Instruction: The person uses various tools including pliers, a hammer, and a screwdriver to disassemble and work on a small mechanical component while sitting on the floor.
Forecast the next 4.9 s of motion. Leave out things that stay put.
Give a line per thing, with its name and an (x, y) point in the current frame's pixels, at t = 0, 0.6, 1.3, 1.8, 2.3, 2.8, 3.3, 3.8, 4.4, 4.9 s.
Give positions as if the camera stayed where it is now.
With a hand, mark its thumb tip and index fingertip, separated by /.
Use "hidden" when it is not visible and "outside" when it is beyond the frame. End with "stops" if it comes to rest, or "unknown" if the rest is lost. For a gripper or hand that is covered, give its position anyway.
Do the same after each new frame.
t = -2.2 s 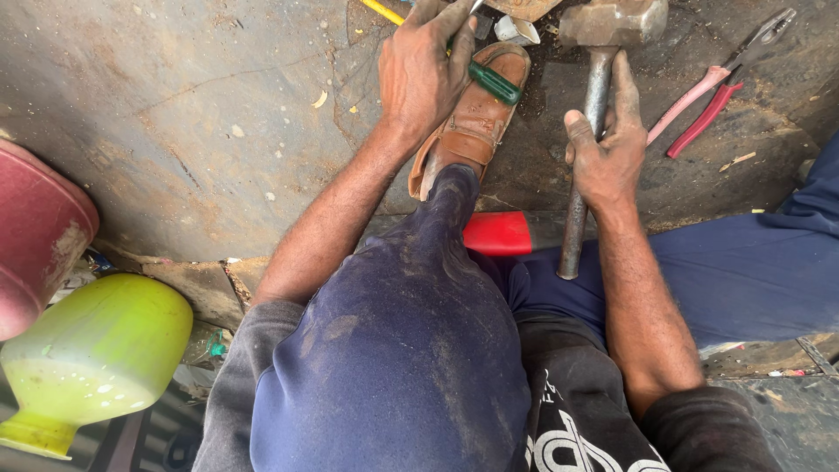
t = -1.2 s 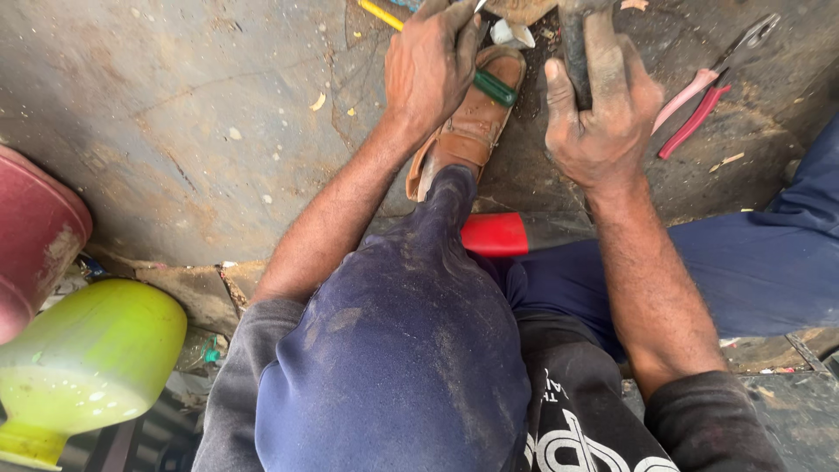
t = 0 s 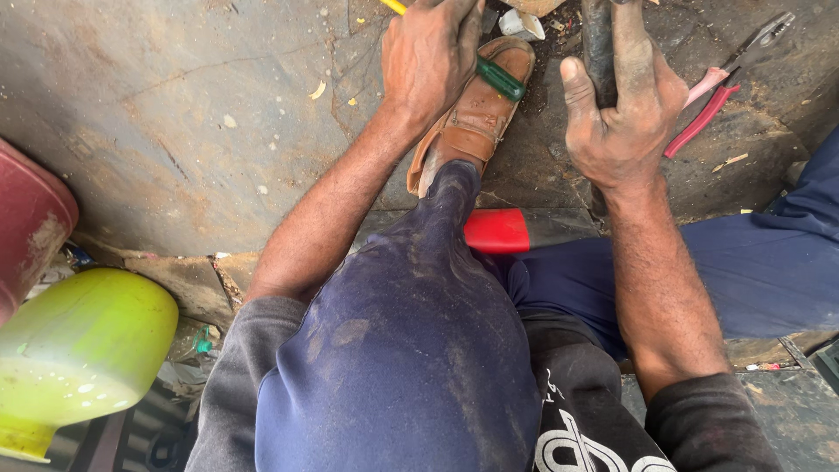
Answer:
metal-handled sledge hammer: (598, 52) (578, 31) (633, 44) (603, 39) (580, 29) (645, 65) (627, 76) (616, 81) outside outside
small green-handled screwdriver: hidden hidden hidden hidden hidden outside outside outside (392, 4) (387, 27)
right hand: (572, 83)/(628, 12) (568, 53)/outside (594, 35)/outside (590, 59)/outside (578, 49)/outside (619, 84)/(679, 20) (611, 94)/(657, 34) (593, 120)/(631, 71) (698, 144)/(695, 113) (832, 82)/(776, 97)

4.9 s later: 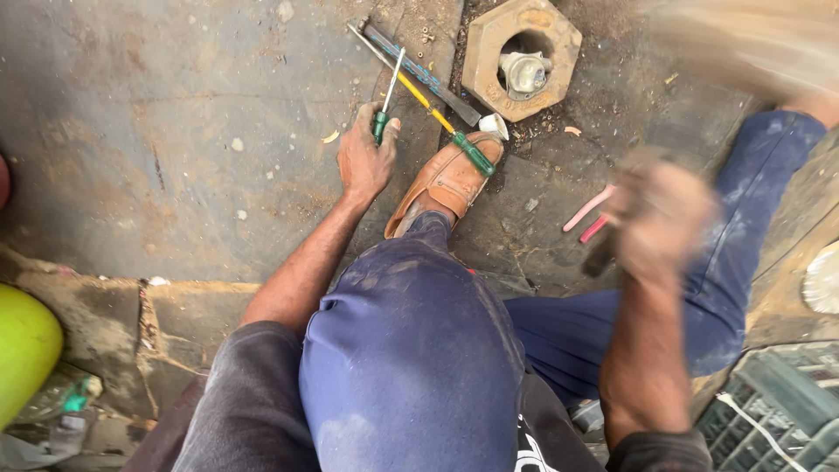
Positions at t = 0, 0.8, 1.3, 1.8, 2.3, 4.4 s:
metal-handled sledge hammer: (695, 118) (814, 266) (560, 135) (550, 178) (544, 178) (591, 161)
small green-handled screwdriver: (387, 101) (382, 110) (360, 119) (356, 139) stops
small round metal motor component: (523, 73) (523, 73) (523, 73) (518, 57) (524, 68) (521, 41)
left hand: (396, 120)/(383, 106) (386, 134)/(372, 115) (390, 154)/(355, 112) (501, 86)/(516, 38) (488, 116)/(496, 99) (513, 75)/(498, 24)
right hand: (651, 174)/(625, 185) (754, 229)/(718, 214) (560, 166)/(547, 189) (551, 196)/(534, 216) (546, 193)/(528, 213) (550, 203)/(561, 208)

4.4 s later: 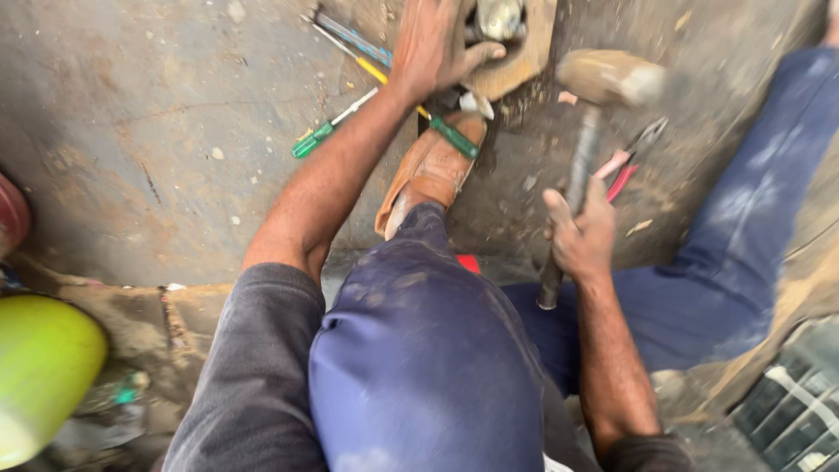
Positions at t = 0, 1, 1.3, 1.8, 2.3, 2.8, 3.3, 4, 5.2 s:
metal-handled sledge hammer: (587, 144) (617, 168) (716, 222) (726, 221) outside (553, 168) (647, 210) outside (610, 180)
small round metal motor component: (498, 17) (501, 59) (509, 59) (494, 30) (468, 115) (468, 115) (513, 47) (520, 46) (508, 38)
left hand: (498, 51)/outside (440, 148)/(417, 111) (505, 76)/(528, 21) (524, 57)/outside (432, 92)/(375, 24) (412, 147)/(386, 107) (520, 71)/(523, 7) (478, 52)/outside (503, 72)/(511, 2)
right hand: (544, 194)/(557, 197) (586, 218)/(587, 221) (645, 284)/(648, 243) (652, 287)/(642, 239) (679, 144)/(693, 132) (554, 206)/(547, 221) (634, 259)/(605, 252) (668, 225)/(642, 218) (604, 224)/(581, 234)

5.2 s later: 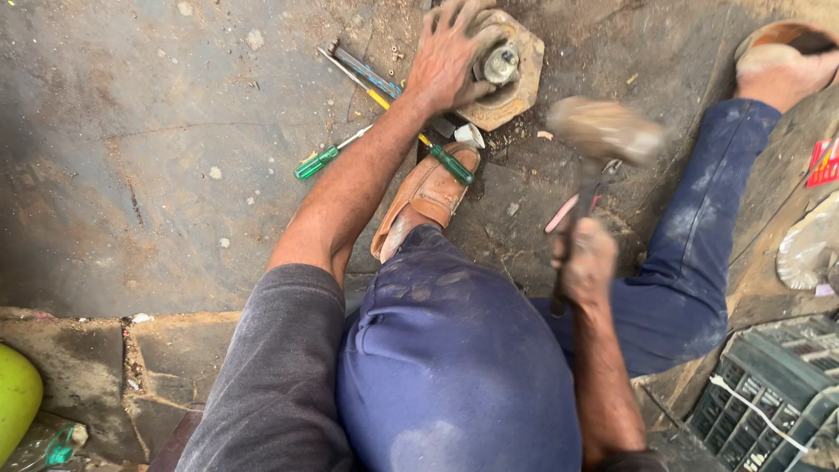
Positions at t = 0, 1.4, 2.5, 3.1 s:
metal-handled sledge hammer: (589, 184) (529, 186) (509, 200) (501, 200)
small round metal motor component: (498, 63) (495, 67) (520, 95) (489, 106)
left hand: (492, 91)/(504, 32) (502, 105)/(494, 40) (491, 88)/(523, 83) (481, 105)/(478, 79)
right hand: (586, 220)/(563, 232) (521, 206)/(510, 226) (480, 227)/(493, 232) (473, 231)/(498, 243)

